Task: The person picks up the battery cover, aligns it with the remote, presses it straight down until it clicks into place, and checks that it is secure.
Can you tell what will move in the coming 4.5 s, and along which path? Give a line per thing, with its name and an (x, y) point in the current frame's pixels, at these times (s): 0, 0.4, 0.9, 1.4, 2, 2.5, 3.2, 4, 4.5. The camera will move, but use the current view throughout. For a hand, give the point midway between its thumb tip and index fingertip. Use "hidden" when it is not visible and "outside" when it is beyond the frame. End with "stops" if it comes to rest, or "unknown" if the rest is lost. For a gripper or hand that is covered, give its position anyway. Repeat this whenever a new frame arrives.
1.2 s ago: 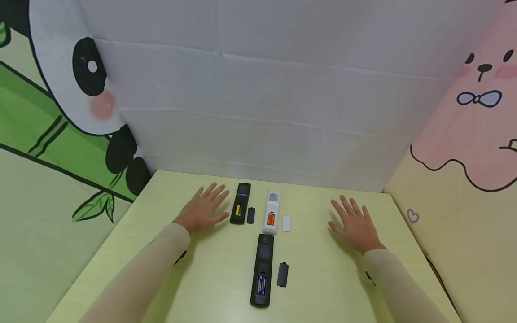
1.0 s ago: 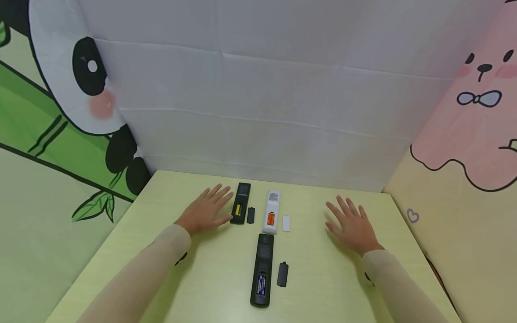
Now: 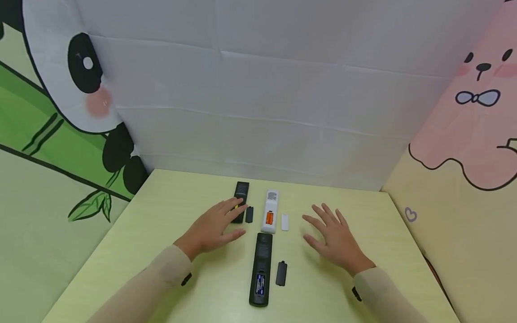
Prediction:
larger black battery cover: (281, 274) (281, 274) (281, 274) (281, 274) (282, 272) (280, 273) (267, 272) (265, 277) (264, 278)
left hand: (239, 219) (244, 223) (248, 233) (253, 246) (252, 255) (255, 256) stops
right hand: (296, 225) (292, 228) (281, 245) (279, 263) (278, 260) (276, 260) (263, 259) (259, 264) (259, 264)

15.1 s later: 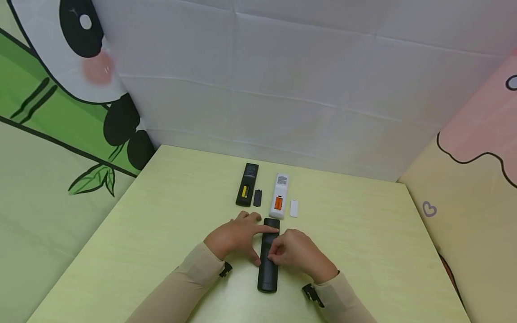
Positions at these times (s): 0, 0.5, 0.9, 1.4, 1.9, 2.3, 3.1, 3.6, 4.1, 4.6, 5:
left hand: (262, 247) (262, 247) (262, 247) (262, 247) (262, 247) (261, 246) (253, 227) (241, 201) (239, 193) stops
right hand: (265, 259) (265, 259) (265, 259) (265, 260) (264, 259) (264, 258) (265, 258) (268, 250) (271, 245) (274, 232) (268, 208)

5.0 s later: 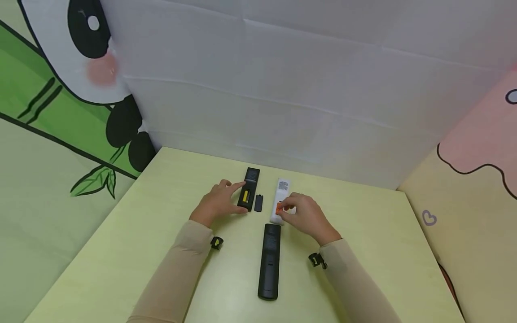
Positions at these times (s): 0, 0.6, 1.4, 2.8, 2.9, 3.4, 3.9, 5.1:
smaller black battery cover: (258, 203) (258, 203) (258, 203) (257, 196) (256, 195) (250, 194) (248, 194) (246, 196)
right hand: (271, 213) (261, 198) (253, 194) (253, 186) (252, 186) (246, 185) (243, 185) (242, 188)

